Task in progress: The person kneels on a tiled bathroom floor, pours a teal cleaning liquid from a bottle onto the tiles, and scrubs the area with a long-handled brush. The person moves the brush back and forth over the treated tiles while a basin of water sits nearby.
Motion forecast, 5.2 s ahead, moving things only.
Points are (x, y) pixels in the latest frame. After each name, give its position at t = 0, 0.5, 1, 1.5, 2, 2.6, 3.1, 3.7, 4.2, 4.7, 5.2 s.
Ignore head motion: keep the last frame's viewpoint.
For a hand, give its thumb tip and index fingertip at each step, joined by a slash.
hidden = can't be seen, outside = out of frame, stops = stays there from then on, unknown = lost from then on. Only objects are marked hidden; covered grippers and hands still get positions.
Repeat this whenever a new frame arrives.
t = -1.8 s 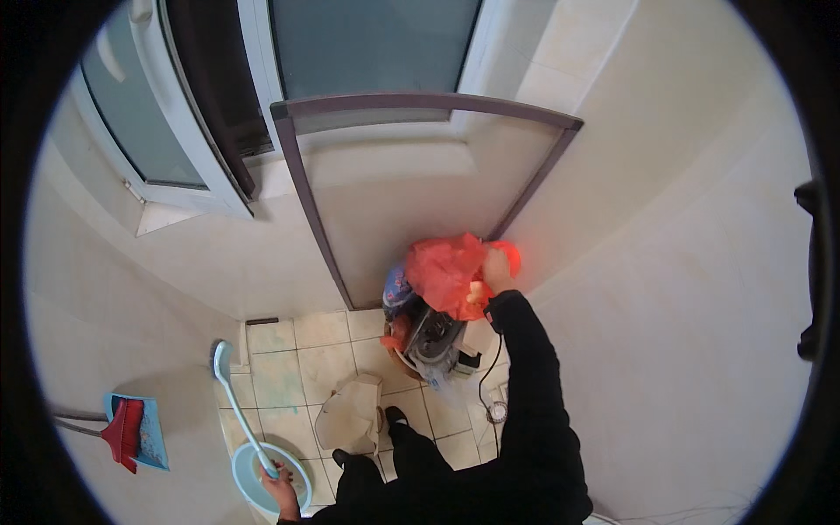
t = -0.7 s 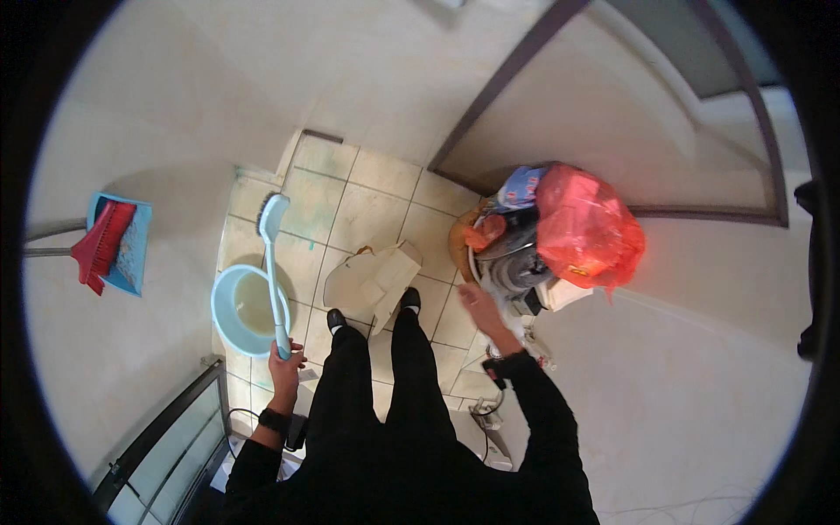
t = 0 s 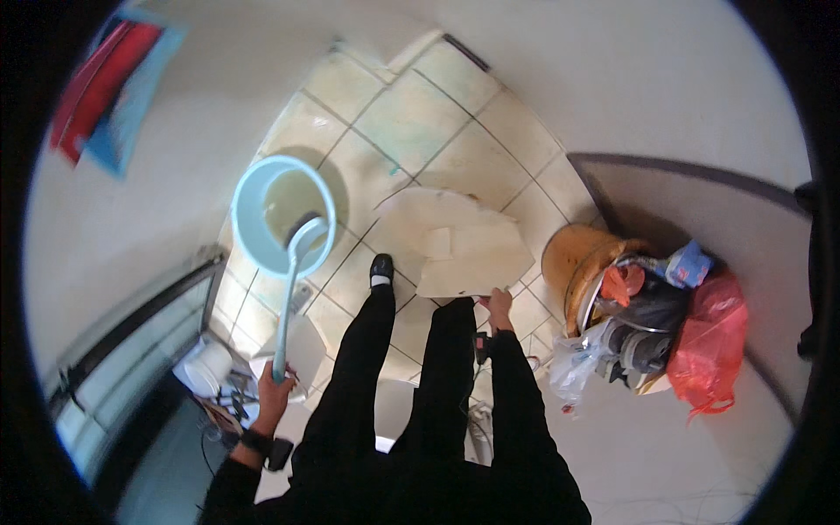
light blue long-handled brush: (289, 297) (244, 352) (261, 436) (283, 458) (319, 462) (347, 463) (292, 457) (238, 424) (224, 407) (452, 323) (529, 297)
cream tote bag: (453, 244) (489, 216) (268, 256) (203, 332) (179, 379) (187, 384) stops
left hand: (292, 381)/(286, 367) (272, 421)/(262, 411) (313, 459)/(311, 457) (318, 464)/(319, 464) (348, 470)/(353, 472) (357, 471)/(367, 470) (314, 473)/(319, 472) (285, 466)/(281, 459) (282, 473)/(282, 461) (374, 452)/(383, 427) (290, 333)/(291, 329)
right hand: (493, 287)/(488, 286) (552, 293)/(546, 288) (369, 276)/(367, 281) (232, 328)/(236, 331) (196, 373)/(197, 377) (189, 415)/(198, 421) (136, 517)/outside unknown

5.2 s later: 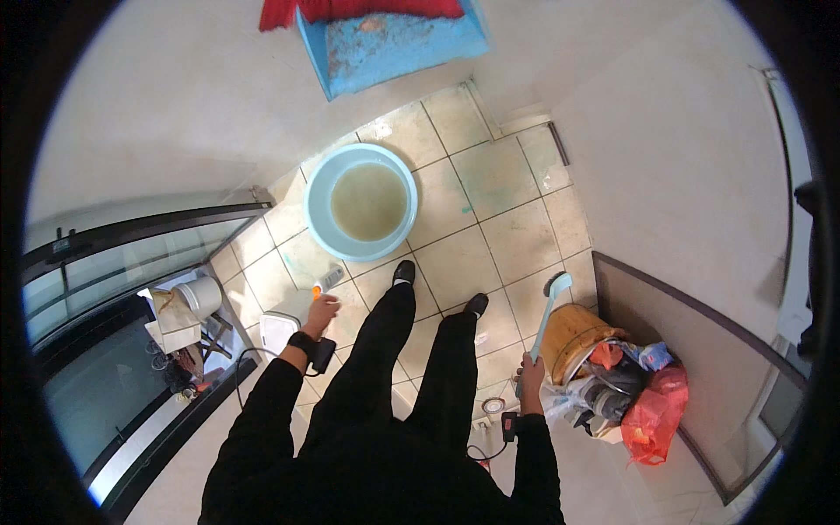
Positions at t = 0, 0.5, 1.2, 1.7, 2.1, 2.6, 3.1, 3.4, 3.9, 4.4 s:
light blue long-handled brush: (542, 328) (478, 224) (490, 214) (541, 252) (554, 272) (554, 273) (542, 272) (522, 279) (545, 265) (545, 261)
light blue plastic basin: (361, 202) (361, 202) (371, 197) (411, 190) (454, 191) (468, 195) (455, 192) (424, 187) (413, 167) (414, 167)
left hand: (338, 304)/(335, 301) (345, 287)/(338, 286) (336, 246)/(335, 239) (352, 213)/(350, 205) (403, 189)/(401, 177) (434, 181)/(436, 166) (398, 180)/(401, 169) (356, 192)/(358, 185) (349, 192)/(351, 188) (352, 194)/(350, 195)
right hand: (524, 354)/(525, 358) (503, 277)/(505, 258) (505, 241)/(508, 222) (532, 277)/(544, 265) (537, 288)/(550, 278) (534, 289)/(547, 279) (522, 294)/(534, 284) (515, 306)/(523, 291) (525, 292)/(538, 280) (532, 287)/(544, 274)

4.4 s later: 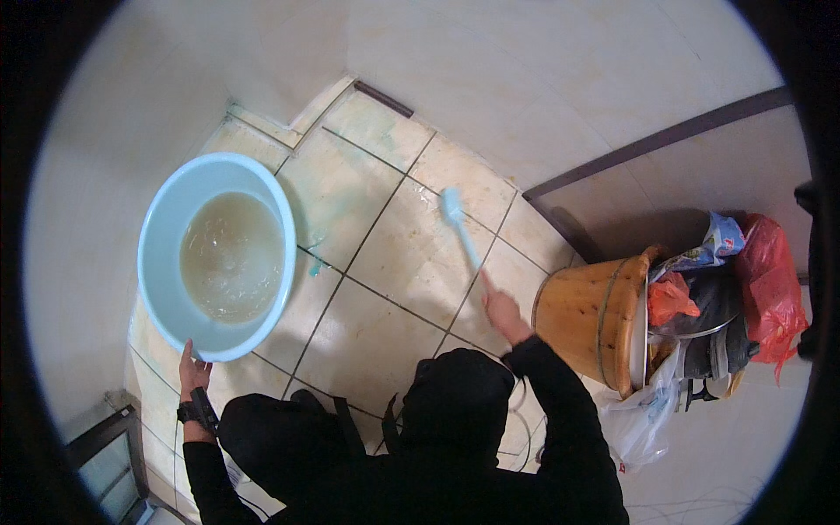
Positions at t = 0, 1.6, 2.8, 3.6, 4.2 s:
light blue long-handled brush: (469, 245) (474, 204) (420, 155) (366, 235) (366, 235)
white cleaner bottle with orange cap: hidden (223, 469) (295, 335) (247, 380) (244, 393)
short dark brown bar: (383, 98) (383, 98) (383, 98) (378, 97) (365, 143)
left hand: (187, 341)/(193, 342) (217, 471)/(212, 470) (318, 352)/(306, 318) (266, 404)/(230, 378) (267, 415)/(231, 393)
right hand: (482, 294)/(483, 266) (500, 250)/(496, 222) (433, 194)/(428, 169) (401, 125)/(399, 114) (372, 163)/(380, 166)

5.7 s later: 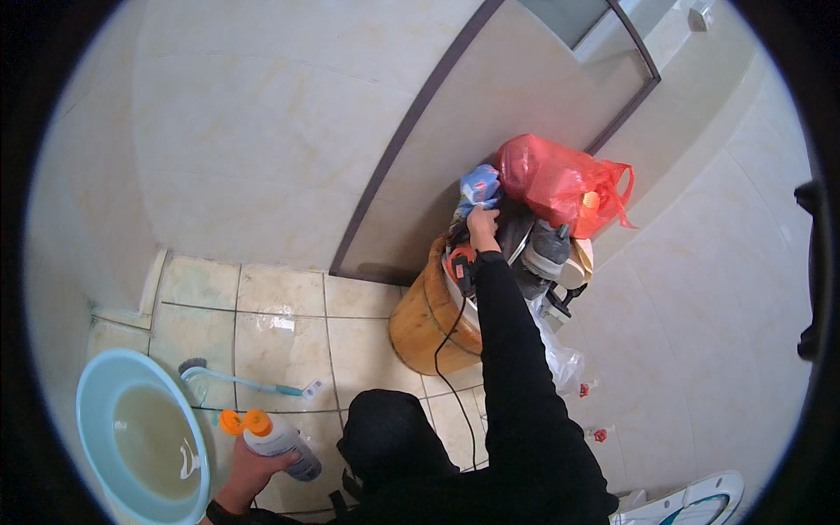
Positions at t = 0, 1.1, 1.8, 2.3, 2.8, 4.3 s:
white cleaner bottle with orange cap: (280, 444) (297, 351) (256, 324) (285, 312) (236, 324) (366, 338)
left hand: (297, 458)/(285, 432) (283, 347)/(280, 358) (231, 312)/(231, 320) (260, 296)/(259, 305) (207, 309)/(207, 318) (340, 375)/(323, 351)
right hand: (481, 207)/(499, 212) (345, 396)/(337, 388) (352, 400)/(345, 390) (352, 402)/(345, 391) (349, 404)/(343, 394) (329, 393)/(322, 373)

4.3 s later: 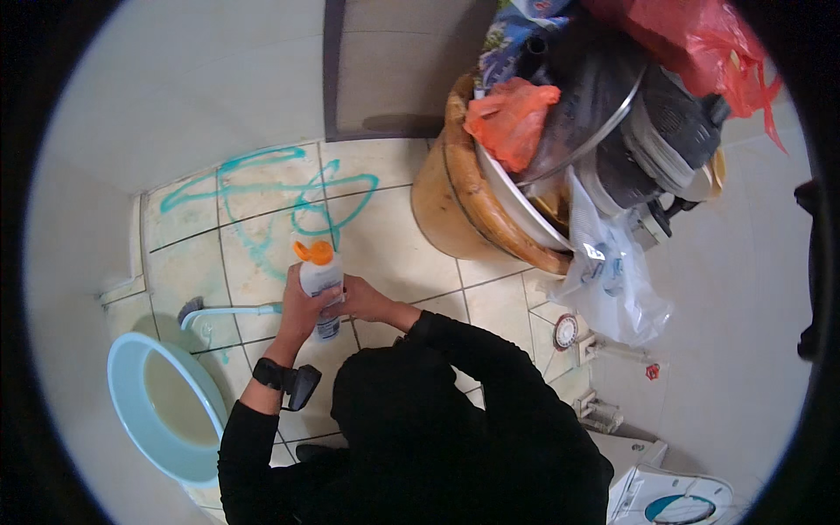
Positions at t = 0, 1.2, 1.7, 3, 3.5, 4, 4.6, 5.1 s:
light blue long-handled brush: (239, 310) (223, 316) (228, 304) (360, 214) (358, 216) (316, 248) (295, 202) (278, 167)
white cleaner bottle with orange cap: (323, 289) (427, 339) stops
left hand: (336, 292)/(314, 261) (224, 429)/(204, 405) (247, 451)/(230, 427) (249, 432)/(234, 409) (252, 437)/(237, 412) (248, 437)/(234, 413) (245, 433)/(232, 409) (230, 442)/(218, 418)
right hand: (329, 314)/(321, 285) (306, 302)/(299, 287) (307, 292)/(303, 270) (415, 227)/(412, 205) (412, 222)/(411, 200) (388, 253)/(378, 226) (359, 210)/(340, 187) (356, 170)/(328, 154)

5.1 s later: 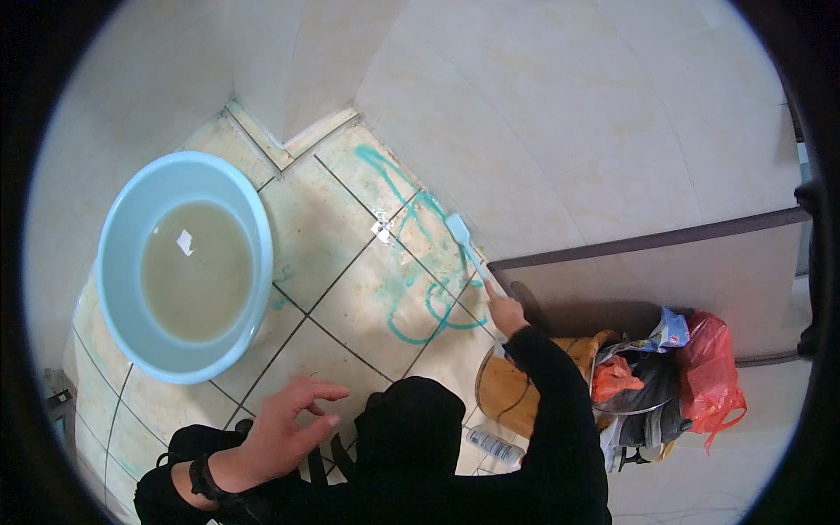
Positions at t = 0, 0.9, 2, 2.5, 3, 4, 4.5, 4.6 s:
light blue long-handled brush: (475, 259) (438, 209) (432, 199) (428, 193) (412, 178) (342, 195) (355, 170) (333, 204)
left hand: (333, 419)/(342, 391) (285, 396)/(291, 371) (263, 423)/(262, 396) (263, 432)/(261, 406) (261, 428)/(261, 402) (262, 432)/(262, 402) (259, 419)/(261, 391) (261, 416)/(261, 388)
right hand: (487, 302)/(484, 275) (463, 252)/(453, 227) (442, 227)/(434, 202) (440, 223)/(433, 201) (434, 216)/(426, 191) (347, 204)/(352, 185) (350, 190)/(357, 178) (343, 208)/(349, 194)

